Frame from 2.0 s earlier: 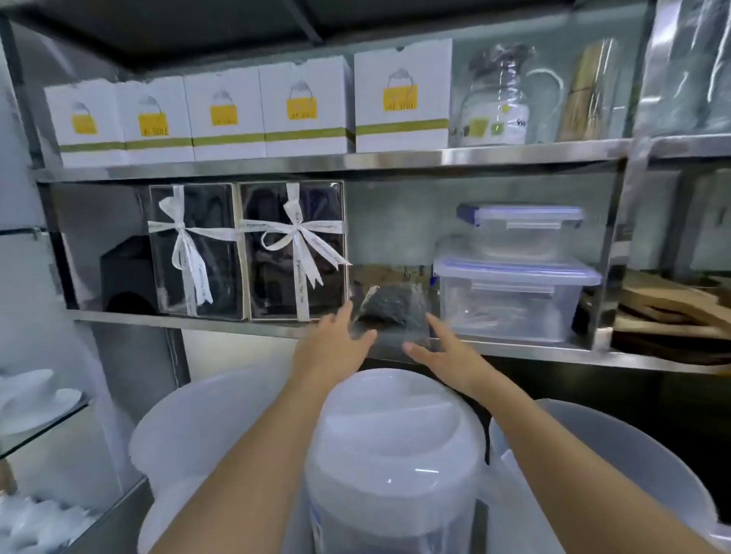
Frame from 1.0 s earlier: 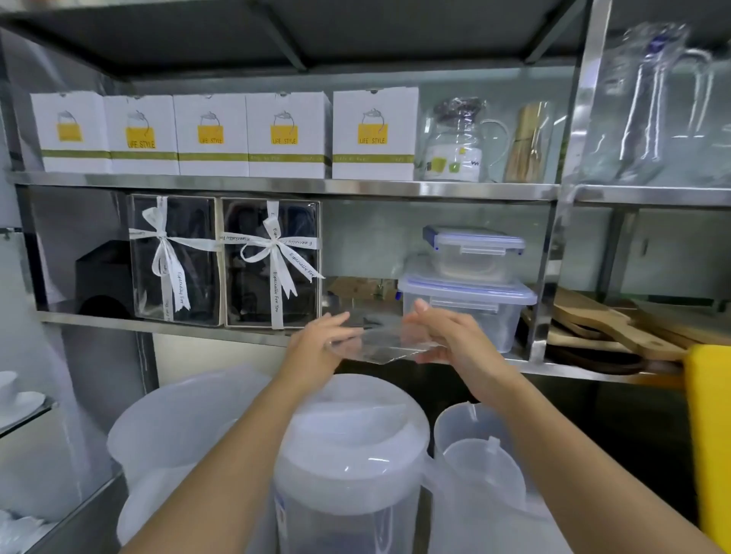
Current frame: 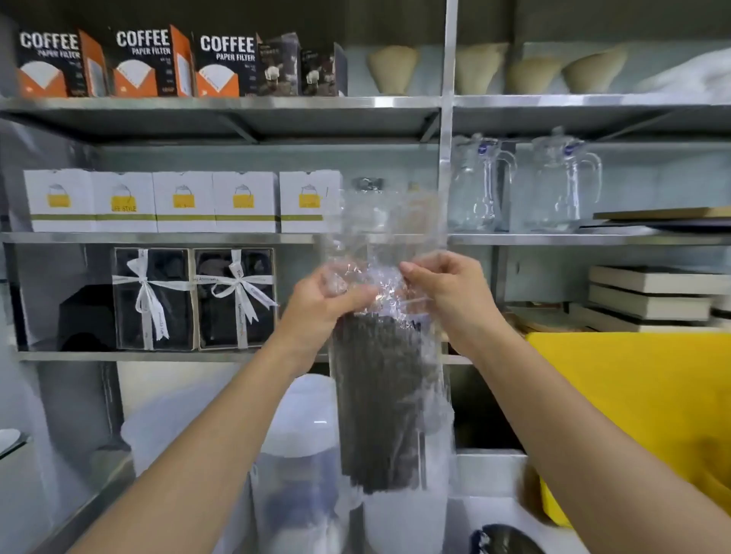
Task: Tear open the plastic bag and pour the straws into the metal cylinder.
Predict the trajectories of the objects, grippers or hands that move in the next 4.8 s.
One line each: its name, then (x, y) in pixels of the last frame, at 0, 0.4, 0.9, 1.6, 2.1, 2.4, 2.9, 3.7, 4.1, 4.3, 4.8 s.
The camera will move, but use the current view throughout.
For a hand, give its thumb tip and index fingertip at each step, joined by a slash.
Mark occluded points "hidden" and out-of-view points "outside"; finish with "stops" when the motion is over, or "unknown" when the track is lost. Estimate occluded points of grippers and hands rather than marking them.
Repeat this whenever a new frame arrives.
clear plastic bag: (385, 337) (431, 443) (481, 502) outside outside (471, 534) (511, 462) outside outside outside outside
bundle of black straws: (383, 402) (439, 536) outside outside outside outside outside outside outside outside outside
left hand: (376, 289)/(369, 271) (413, 392)/(413, 386) (476, 457)/(480, 454) (378, 499)/(396, 509) (422, 510)/(380, 484) (401, 477)/(383, 415) (530, 489)/(513, 469) (483, 504)/(519, 515) (455, 475)/(489, 505) (400, 481)/(430, 493) (346, 488)/(289, 443)
right hand: (398, 263)/(405, 271) (465, 389)/(444, 396) (472, 446)/(471, 468) (512, 535)/(563, 553) (544, 534)/(558, 519) (541, 508)/(569, 509) (478, 553)/(473, 531) outside/(453, 496) (496, 546)/(492, 546) (507, 503)/(515, 527) (508, 482)/(497, 490)

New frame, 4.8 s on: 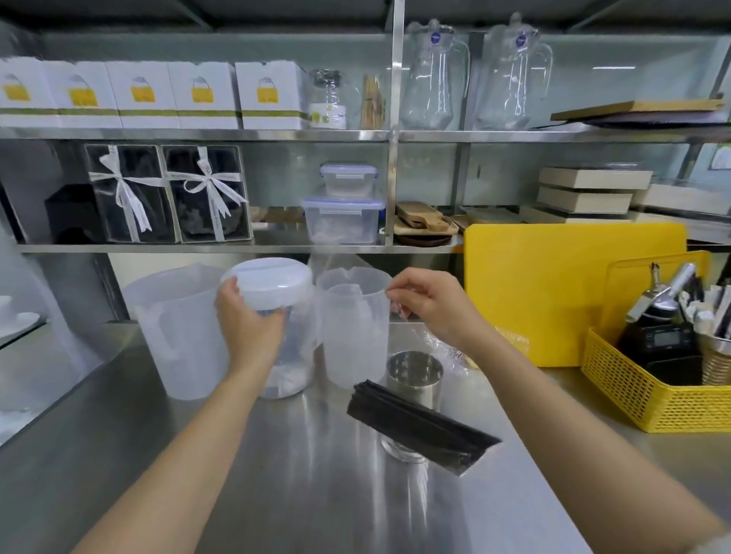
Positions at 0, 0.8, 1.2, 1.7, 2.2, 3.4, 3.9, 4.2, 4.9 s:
clear plastic bag: (405, 360) (366, 344) (358, 357) (363, 363) (428, 386) (398, 320) (465, 315) (467, 399) (485, 318)
bundle of black straws: (420, 426) (362, 397) (370, 410) (385, 406) (438, 426) (414, 389) (481, 385) (504, 429) (482, 389)
left hand: (289, 309)/(248, 283) (333, 267)/(339, 277) (311, 270)/(319, 277) (352, 296)/(355, 287) (410, 336)/(400, 285) (414, 224)/(404, 234) (467, 234)/(455, 227) (409, 322)/(408, 284) (447, 241)/(454, 248)
right hand: (391, 291)/(383, 296) (421, 313)/(418, 318) (423, 290)/(418, 295) (425, 304)/(414, 308) (449, 314)/(445, 317) (490, 368)/(487, 368) (558, 370)/(565, 373) (577, 390)/(578, 388) (574, 394)/(579, 393)

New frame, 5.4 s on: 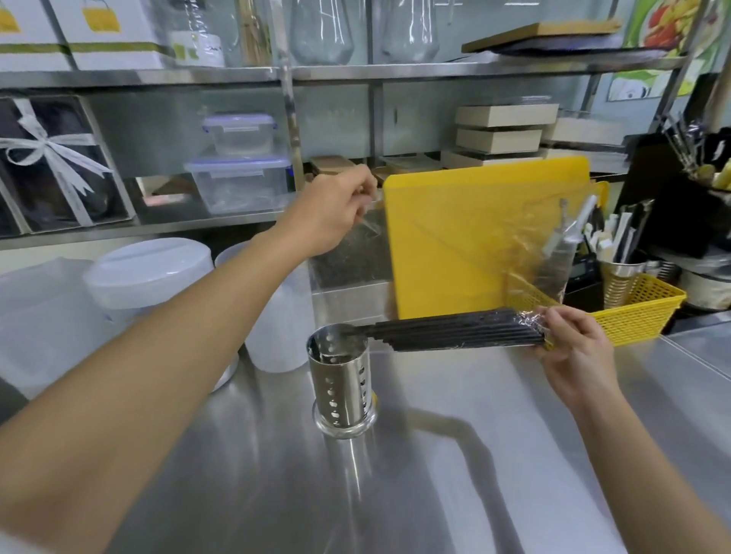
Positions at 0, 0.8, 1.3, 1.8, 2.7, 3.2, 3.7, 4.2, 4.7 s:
clear plastic bag: (445, 268) (422, 250) (384, 241) (359, 238) (311, 249) (295, 235) (283, 217) (277, 201) (277, 184)
bundle of black straws: (448, 331) (447, 320) (419, 306) (404, 297) (344, 340) stops
left hand: (368, 195)/(373, 201) (329, 221)/(331, 221) (292, 231)/(294, 233) (268, 259)/(271, 260) (244, 284)/(242, 286) (211, 267)/(216, 270) (197, 255)/(201, 254) (190, 218)/(187, 213) (181, 193)/(179, 191)
right hand: (544, 311)/(550, 313) (526, 282)/(529, 279) (492, 243)/(498, 241) (452, 209)/(458, 205) (402, 220)/(393, 227) (390, 203)/(386, 207) (380, 176)/(375, 181) (377, 153)/(374, 159) (384, 123)/(379, 131)

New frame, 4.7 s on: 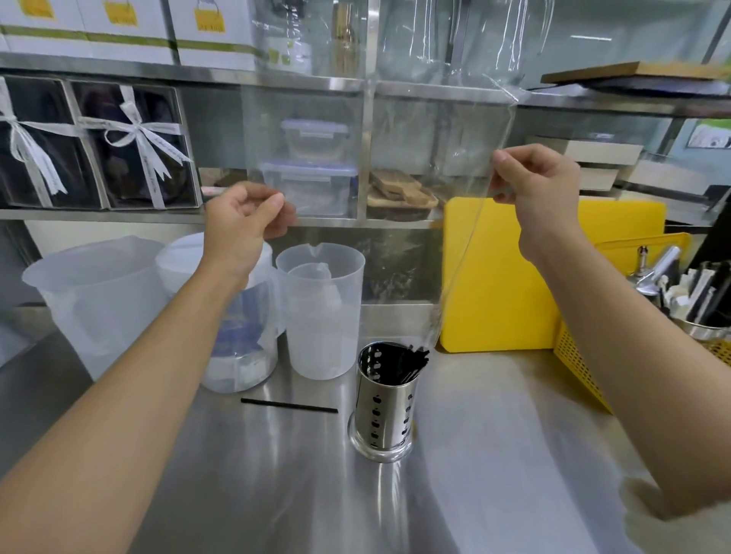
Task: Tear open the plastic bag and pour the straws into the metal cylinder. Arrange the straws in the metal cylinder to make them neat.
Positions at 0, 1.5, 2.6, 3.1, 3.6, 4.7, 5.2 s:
clear plastic bag: (371, 200) outside (516, 471) stops
bundle of black straws: (396, 362) (396, 362) (400, 363) (404, 368) (404, 364) (409, 376) (403, 372)
perforated metal cylinder: (385, 406) (385, 406) (382, 400) (382, 402) (382, 396) (390, 420) (387, 417)
single black straw: (289, 406) (289, 406) (289, 406) (282, 412) (279, 369) (396, 350) (381, 344)
left hand: (278, 197)/(279, 195) (462, 509)/(445, 519) (312, 412)/(306, 393) (299, 408)/(300, 408) (293, 357)/(304, 349) (404, 362)/(405, 353) (400, 343)/(397, 324)
right hand: (495, 153)/(490, 161) (619, 511)/(622, 526) (363, 419)/(408, 363) (368, 421)/(405, 378) (368, 418)/(401, 378) (413, 437)/(402, 372) (420, 409)/(405, 358)

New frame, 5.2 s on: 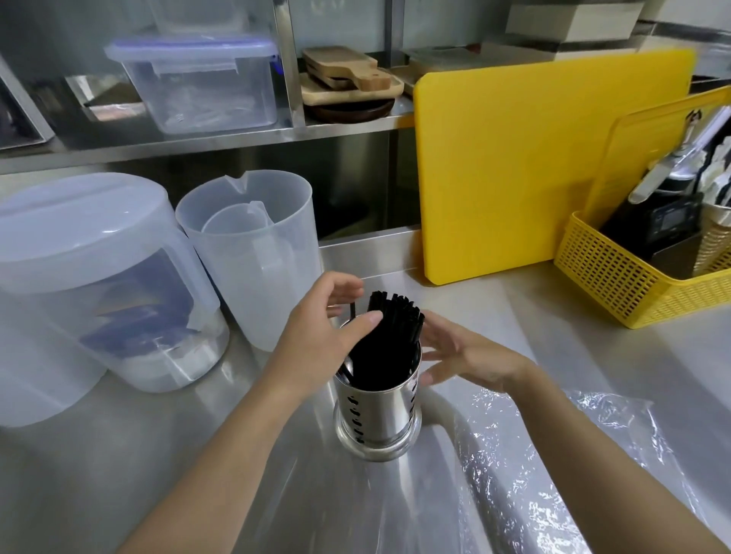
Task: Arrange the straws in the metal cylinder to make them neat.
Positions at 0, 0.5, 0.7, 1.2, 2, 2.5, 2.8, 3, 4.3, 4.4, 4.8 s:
bundle of black straws: (388, 339) (381, 337) (381, 338) (377, 339) (375, 340) (373, 340) (373, 340) (371, 343) (360, 364) stops
single black straw: hidden hidden hidden hidden hidden hidden hidden hidden (276, 154) (300, 217) (315, 208)
single black straw: hidden hidden hidden hidden hidden hidden hidden hidden hidden (467, 136) (409, 196)
left hand: (380, 312)/(371, 286) (393, 300)/(388, 261) (393, 307)/(401, 277) (386, 312)/(385, 290) (384, 306)/(389, 297) (378, 309)/(385, 287) (382, 304)/(383, 300) (380, 293)/(382, 288) (244, 223)/(250, 204) (277, 239)/(276, 223) (347, 275)/(348, 299)
right hand: (418, 386)/(389, 317) (396, 329)/(404, 315) (393, 322)/(398, 319) (389, 312)/(397, 314) (384, 307)/(384, 299) (378, 309)/(378, 303) (379, 311)/(378, 305) (370, 312)/(368, 301) (444, 188)/(430, 182) (427, 205)/(422, 207) (386, 261)/(372, 255)

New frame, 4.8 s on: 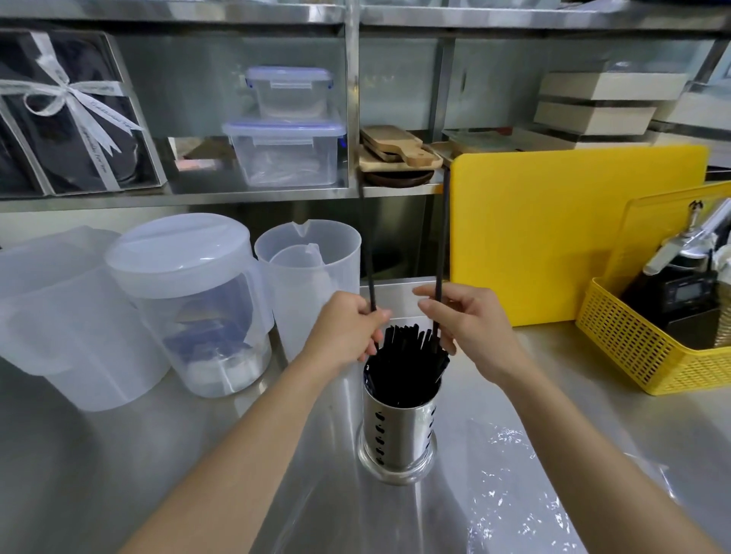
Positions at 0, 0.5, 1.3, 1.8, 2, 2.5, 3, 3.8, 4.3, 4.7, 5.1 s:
single black straw: (368, 254) (413, 293) hidden hidden hidden hidden hidden hidden hidden hidden hidden
single black straw: (441, 251) (427, 281) hidden hidden hidden hidden hidden hidden hidden hidden hidden
single black straw: hidden hidden hidden hidden hidden (370, 355) (341, 293) (394, 297) (396, 298) (386, 275) (396, 305)
single black straw: hidden hidden hidden hidden hidden (382, 352) (414, 274) (382, 281) (395, 284) (409, 273) (418, 308)
left hand: (386, 308)/(385, 327) (413, 287)/(411, 259) (427, 359)/(432, 352) (344, 299)/(353, 298) (367, 336)/(362, 328) (375, 341)/(368, 344) (289, 245)/(291, 247) (342, 271)/(332, 258) (389, 250)/(376, 234) (374, 226)/(354, 205) (342, 301)/(360, 269)
right hand: (419, 299)/(409, 293) (399, 331)/(404, 337) (400, 373)/(407, 376) (419, 317)/(412, 318) (384, 305)/(372, 302) (372, 327)/(367, 328) (477, 217)/(474, 219) (453, 297)/(454, 302) (403, 302)/(393, 285) (395, 301)/(386, 303) (393, 315)/(389, 327)

